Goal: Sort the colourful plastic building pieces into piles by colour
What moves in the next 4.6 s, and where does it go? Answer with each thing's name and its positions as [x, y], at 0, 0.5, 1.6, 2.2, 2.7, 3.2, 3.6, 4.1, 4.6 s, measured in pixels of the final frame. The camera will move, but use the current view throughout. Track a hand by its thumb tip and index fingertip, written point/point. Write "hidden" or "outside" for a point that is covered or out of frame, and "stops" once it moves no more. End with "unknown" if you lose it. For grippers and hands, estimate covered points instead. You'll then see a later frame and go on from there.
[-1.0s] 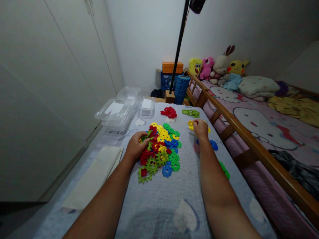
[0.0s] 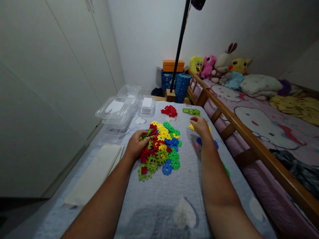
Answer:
green snowflake piece: [177, 132] [177, 132] [217, 165] hidden hidden hidden hidden hidden hidden
green snowflake piece: [175, 165] [175, 165] [175, 165] [175, 165] [177, 162] [198, 164] [213, 166] hidden hidden
right hand: [191, 122]/[188, 121] [180, 133]/[176, 131] [219, 168]/[219, 167] [189, 159]/[186, 156] [174, 165]/[175, 159] [197, 162]/[197, 163] [213, 168]/[213, 169] [208, 163]/[206, 162] [174, 160]/[170, 151]

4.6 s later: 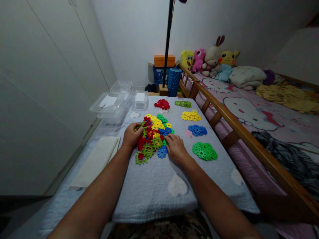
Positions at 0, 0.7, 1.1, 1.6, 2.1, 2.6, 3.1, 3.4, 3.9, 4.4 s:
green snowflake piece: [168, 142] [168, 141] [201, 145] [206, 155] hidden hidden hidden hidden hidden hidden
small red building piece: [162, 137] [162, 137] [162, 137] [162, 137] [162, 137] [163, 139] [168, 138] [170, 128] [167, 109] hidden
right hand: [167, 146]/[163, 138] [171, 143]/[170, 143] [202, 144]/[201, 142] [209, 155]/[207, 154] [193, 150]/[191, 150] [163, 142]/[162, 138] [170, 141]/[166, 138] [171, 131]/[169, 128] [168, 112]/[168, 110] unknown

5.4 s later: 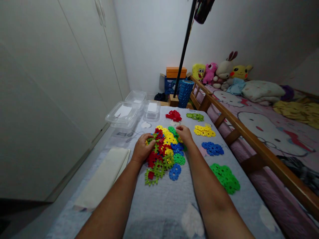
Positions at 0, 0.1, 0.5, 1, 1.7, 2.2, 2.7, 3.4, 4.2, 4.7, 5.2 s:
green snowflake piece: [174, 132] [174, 132] [175, 132] [178, 132] [216, 158] [222, 172] hidden hidden hidden hidden hidden
green snowflake piece: hidden hidden hidden hidden [179, 158] [179, 158] [179, 158] [181, 159] [223, 174] hidden hidden
right hand: [177, 130]/[176, 129] [177, 133]/[175, 131] [177, 135]/[175, 131] [179, 131]/[180, 130] [216, 157]/[215, 155] [226, 175]/[222, 173] [197, 163]/[194, 159] [182, 161]/[183, 158] [226, 172]/[222, 171] [217, 165]/[213, 162] [183, 162]/[183, 157]

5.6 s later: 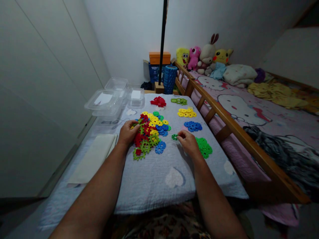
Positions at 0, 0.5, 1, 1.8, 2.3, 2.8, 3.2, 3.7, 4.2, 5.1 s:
green snowflake piece: [174, 137] [206, 142] [205, 143] hidden hidden hidden hidden hidden hidden hidden
blue snowflake piece: [161, 145] [161, 145] [161, 145] [161, 145] [163, 143] [159, 145] [176, 130] [199, 129] [198, 128] hidden
blue snowflake piece: [159, 150] [159, 150] [159, 150] [159, 150] [159, 150] [159, 150] [159, 150] [159, 150] [159, 150] [169, 133]
right hand: [178, 137]/[178, 138] [208, 141]/[206, 139] [208, 142]/[206, 141] [161, 148]/[162, 143] [165, 144]/[164, 142] [162, 144]/[159, 143] [177, 130]/[178, 129] [201, 128]/[202, 128] [198, 126]/[198, 125] [172, 133]/[171, 134]

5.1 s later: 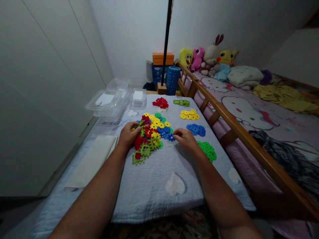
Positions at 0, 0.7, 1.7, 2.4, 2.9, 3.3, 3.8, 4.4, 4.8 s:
blue snowflake piece: [171, 137] [201, 130] hidden hidden hidden hidden hidden hidden hidden
blue snowflake piece: hidden [167, 130] [167, 131] [187, 127] [193, 128] hidden hidden hidden hidden
green snowflake piece: [171, 130] [171, 130] [171, 130] [171, 130] [171, 130] [171, 130] [173, 134] [205, 143] [207, 146]
right hand: [174, 137]/[173, 137] [203, 128]/[204, 129] [169, 135]/[166, 130] [190, 126]/[187, 125] [195, 128]/[193, 127] [175, 133]/[173, 129] [175, 133]/[174, 132] [204, 141]/[203, 140] [207, 145]/[206, 146]

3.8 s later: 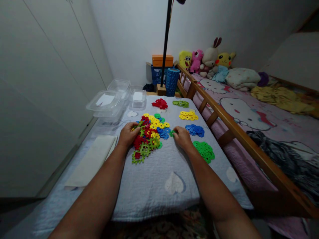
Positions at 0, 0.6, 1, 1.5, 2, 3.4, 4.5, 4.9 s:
green snowflake piece: [172, 133] [202, 142] [204, 145] hidden hidden hidden hidden hidden
blue snowflake piece: hidden [167, 131] [167, 131] [167, 131] [169, 132] [197, 125] hidden hidden
right hand: [174, 133]/[173, 132] [202, 141]/[201, 140] [205, 145]/[204, 146] [179, 138]/[176, 135] [170, 135]/[169, 132] [200, 126]/[199, 125] [167, 134]/[167, 129] [167, 137]/[167, 135]

